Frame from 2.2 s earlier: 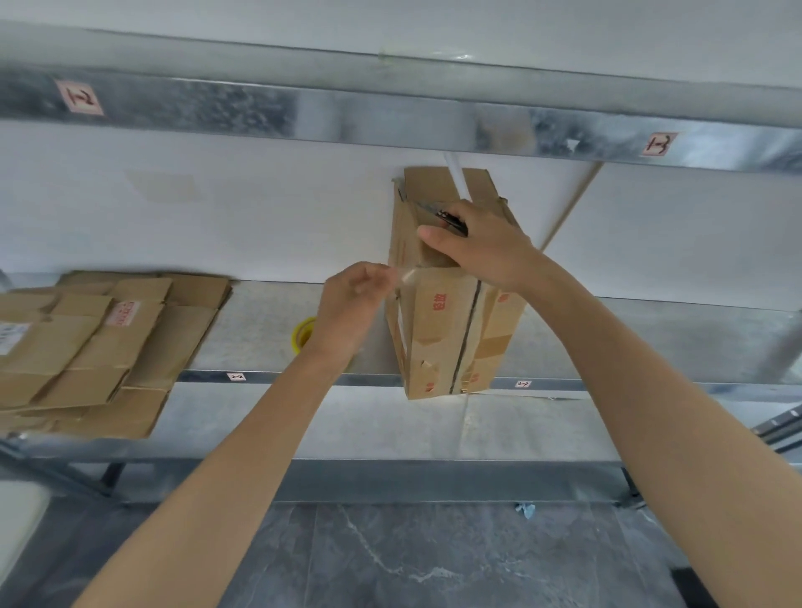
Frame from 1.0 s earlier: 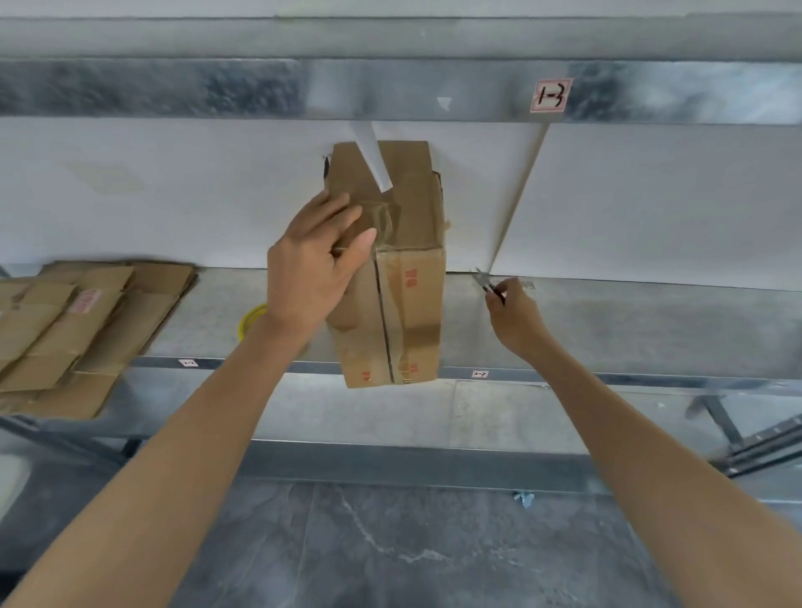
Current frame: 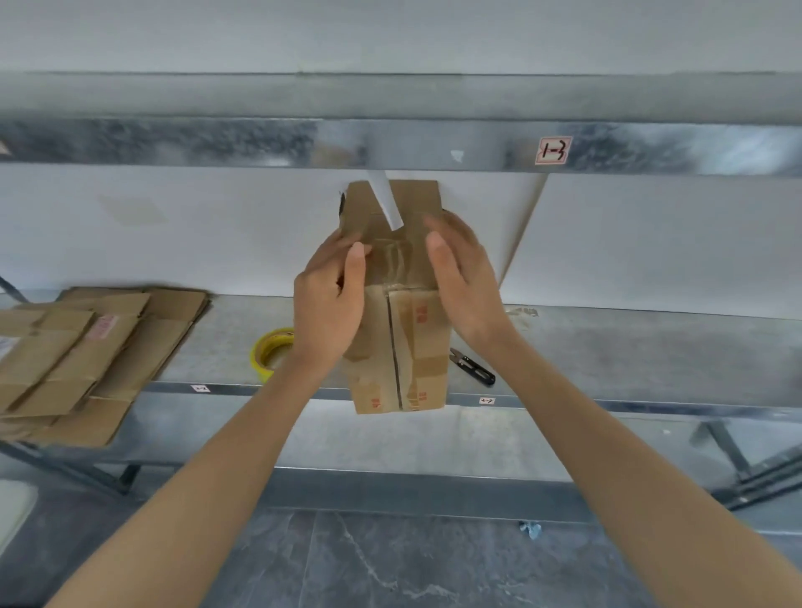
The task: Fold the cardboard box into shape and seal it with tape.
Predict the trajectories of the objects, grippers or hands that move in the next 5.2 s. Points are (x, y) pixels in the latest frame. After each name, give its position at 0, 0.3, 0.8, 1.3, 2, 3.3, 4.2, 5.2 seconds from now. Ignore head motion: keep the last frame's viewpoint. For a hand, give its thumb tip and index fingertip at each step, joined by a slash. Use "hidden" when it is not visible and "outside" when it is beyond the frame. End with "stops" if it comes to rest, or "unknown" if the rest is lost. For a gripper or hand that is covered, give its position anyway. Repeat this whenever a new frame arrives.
large brown cardboard box: (396, 296) (389, 297) (385, 300) (382, 308) (378, 315) (363, 342) (406, 424) (371, 450)
left hand: (350, 243)/(369, 248) (351, 246)/(364, 255) (338, 249)/(347, 233) (387, 263)/(356, 234) (366, 277)/(320, 248) (342, 320)/(344, 276) (382, 465)/(328, 390) (318, 441)/(310, 393)
right hand: (432, 233)/(416, 219) (427, 247)/(409, 244) (425, 252)/(407, 265) (403, 260)/(426, 238) (420, 276)/(430, 258) (410, 306)/(444, 260) (424, 454)/(456, 396) (414, 457)/(432, 396)

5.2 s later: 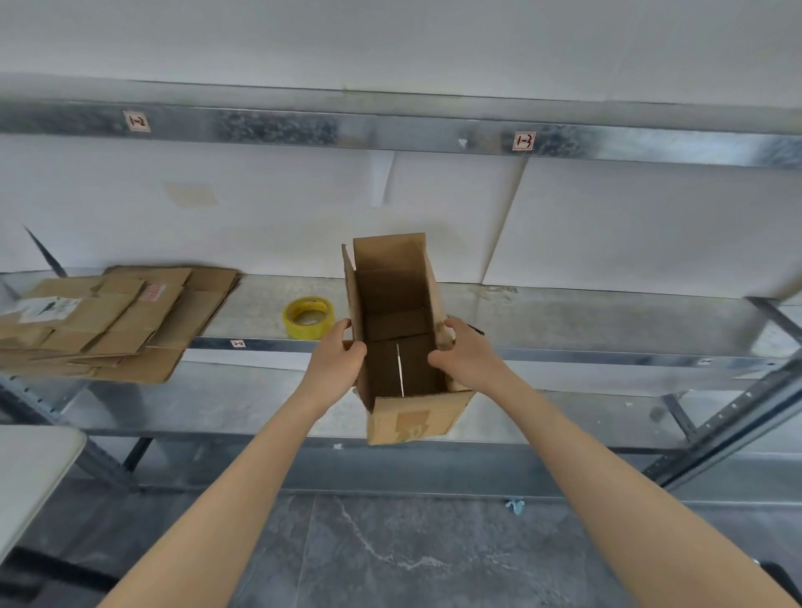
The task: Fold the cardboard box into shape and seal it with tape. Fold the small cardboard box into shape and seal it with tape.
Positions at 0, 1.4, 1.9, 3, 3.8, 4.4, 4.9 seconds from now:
large brown cardboard box: (401, 341) (561, 338) (647, 339) (715, 338) (712, 311) stops
left hand: (360, 341)/(350, 315) (551, 311)/(555, 284) (705, 314)/(701, 293) outside (686, 257)/(662, 242) (306, 271)/(296, 259) (94, 324)/(89, 329)
right hand: (428, 356)/(440, 320) (712, 347)/(705, 310) outside outside (794, 242)/(781, 223) (418, 241)/(416, 227) (218, 287)/(221, 274)

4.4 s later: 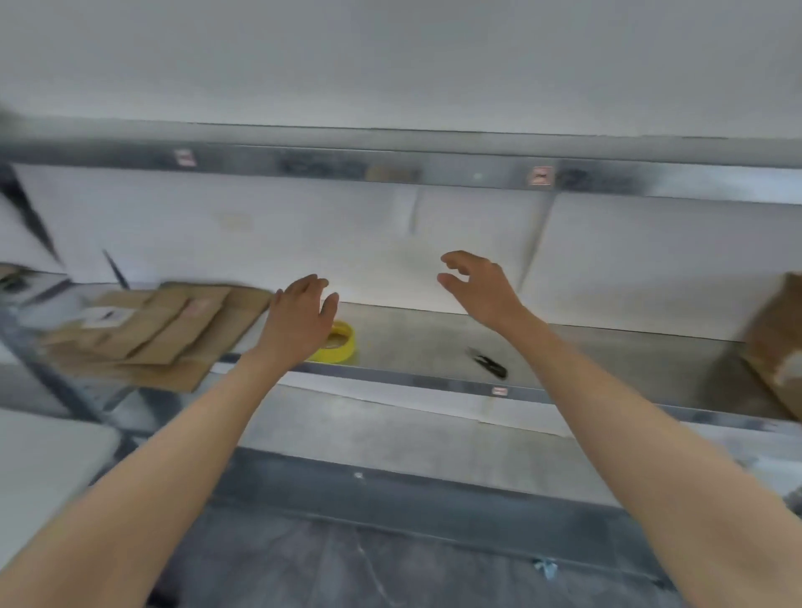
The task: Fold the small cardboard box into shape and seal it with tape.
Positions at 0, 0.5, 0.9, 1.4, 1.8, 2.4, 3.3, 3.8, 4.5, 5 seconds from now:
small cardboard box with white label: (123, 320) (123, 320) (123, 320) (124, 316) (112, 314) (189, 267) (402, 307) (409, 312) (407, 316) (388, 313)
left hand: (329, 296)/(322, 285) (141, 333)/(138, 337) (89, 323)/(92, 326) (91, 316)/(86, 314) (81, 308)/(68, 299) (163, 256)/(157, 253) (390, 307)/(382, 295) (382, 300)/(380, 267) (385, 296)/(393, 285) (367, 293)/(377, 282)
right hand: (440, 274)/(440, 259) (251, 306)/(256, 295) (187, 301)/(192, 293) (162, 311)/(179, 298) (137, 308)/(165, 287) (211, 262)/(247, 245) (415, 321)/(433, 279) (442, 307)/(458, 280) (436, 302)/(440, 290) (417, 301)/(420, 289)

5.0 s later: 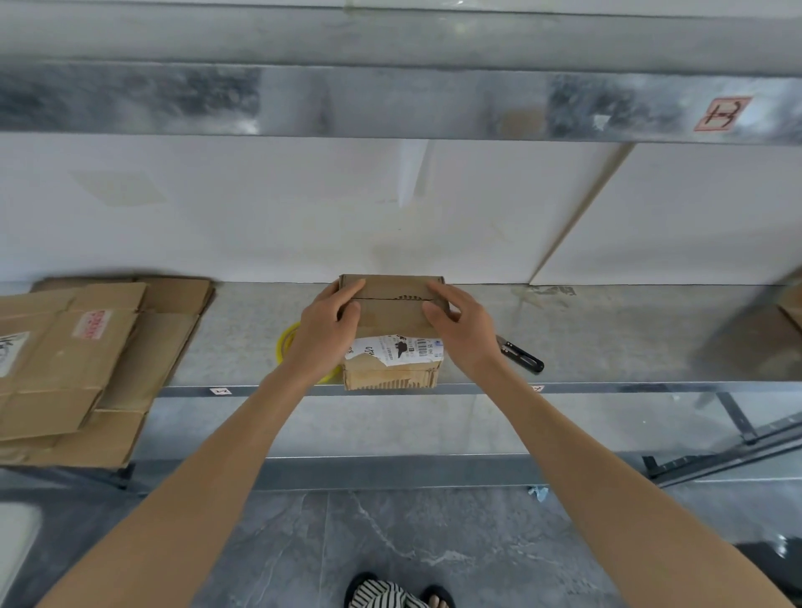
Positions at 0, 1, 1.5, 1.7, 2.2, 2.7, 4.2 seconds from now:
yellow tape roll: (301, 352) (312, 350) (280, 301) (319, 272) (361, 284) (370, 291) (357, 293)
small cardboard box with white label: (392, 331) (393, 329) (392, 330) (394, 331) (402, 349) stops
left hand: (353, 298)/(362, 276) (311, 351)/(320, 352) (286, 326)/(287, 320) (323, 297)/(325, 288) (368, 310)/(370, 300) (376, 305)/(383, 297) (386, 292)/(343, 298)
right hand: (427, 302)/(426, 279) (387, 328)/(398, 272) (386, 332)/(395, 274) (389, 335)/(396, 275) (402, 297)/(401, 275) (429, 288)/(429, 295) (447, 294)/(439, 295)

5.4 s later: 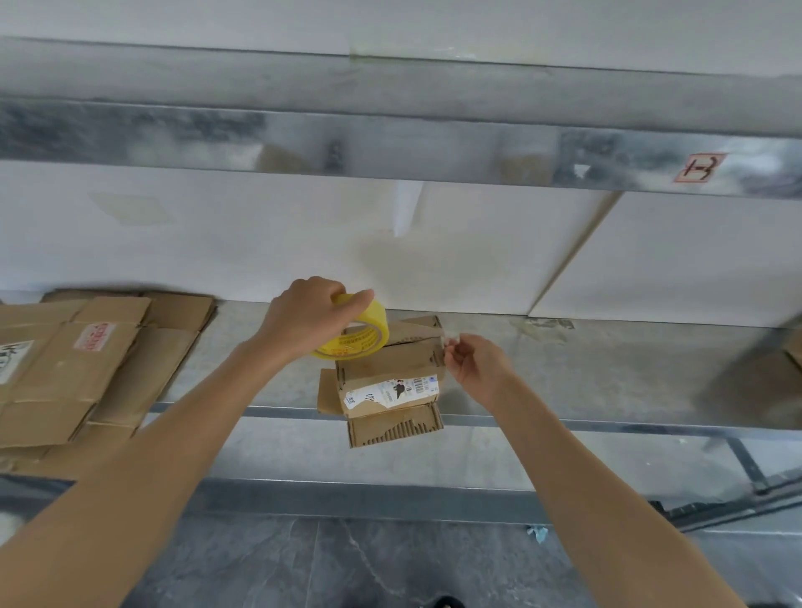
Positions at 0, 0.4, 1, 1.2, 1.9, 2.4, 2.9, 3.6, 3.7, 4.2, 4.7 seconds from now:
black thread snips: (515, 391) (515, 391) (515, 391) (515, 391) (515, 391) (515, 391) (515, 391) hidden hidden hidden (518, 371)
yellow tape roll: (352, 328) (358, 326) (368, 325) (355, 326) (289, 361) (316, 379) (316, 398) (408, 440) (408, 441) (432, 446) (438, 444)
small cardboard box with white label: (390, 380) (390, 380) (390, 380) (393, 376) (387, 375) (384, 376) (398, 365) (419, 347) (419, 347) (432, 335) (432, 335)
left hand: (368, 286)/(330, 316) (368, 285)/(330, 315) (374, 283)/(348, 317) (350, 289)/(337, 317) (318, 328)/(278, 352) (332, 347)/(305, 369) (333, 361)/(339, 363) (418, 398)/(423, 396) (420, 398)/(423, 400) (441, 400)/(449, 401) (442, 399)/(449, 397)
right hand: (456, 338)/(454, 339) (452, 329)/(451, 329) (453, 319)/(452, 299) (380, 358)/(384, 292) (371, 374)/(374, 309) (368, 371)/(373, 307) (355, 384)/(372, 356) (432, 366)/(416, 326) (432, 365)/(415, 326) (466, 368)/(469, 322) (526, 379)/(534, 384)

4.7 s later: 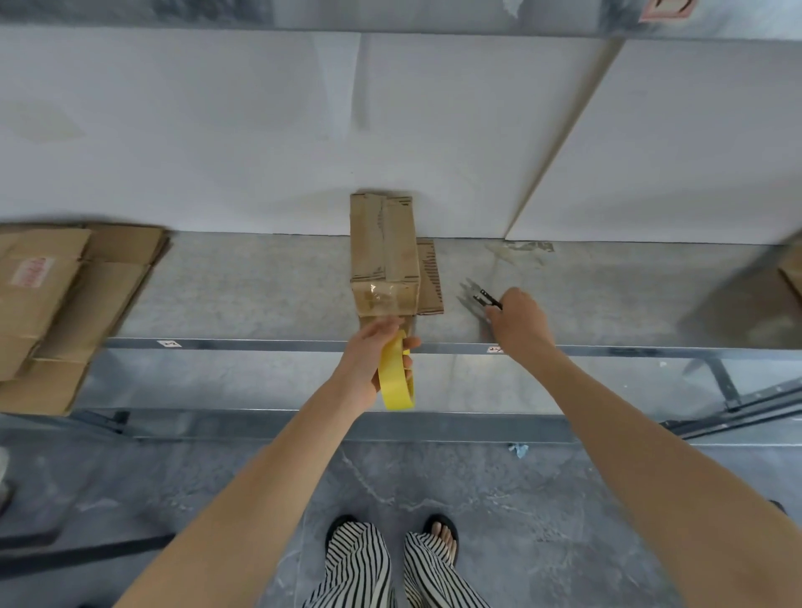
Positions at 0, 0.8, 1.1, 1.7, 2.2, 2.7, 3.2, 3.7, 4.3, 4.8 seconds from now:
black thread snips: (484, 296) (408, 315) (403, 315) (473, 307) (453, 303) stops
yellow tape roll: (395, 371) (394, 371) (394, 371) (392, 373) (377, 384) (357, 367) (341, 337) (330, 309) (286, 281) (312, 266)
left hand: (399, 326)/(407, 325) (399, 323)/(408, 332) (397, 324)/(407, 331) (396, 323)/(407, 335) (384, 338)/(393, 349) (372, 334)/(381, 331) (369, 311)/(387, 288) (341, 282)/(346, 271) (306, 267)/(268, 298) (318, 248)/(283, 274)
right hand: (494, 305)/(503, 311) (422, 307)/(419, 313) (419, 309)/(414, 314) (473, 308)/(480, 294) (383, 284)/(386, 242) (386, 273)/(371, 236) (352, 281)/(357, 284) (374, 249)/(377, 248) (422, 247)/(423, 252) (441, 259)/(440, 262)

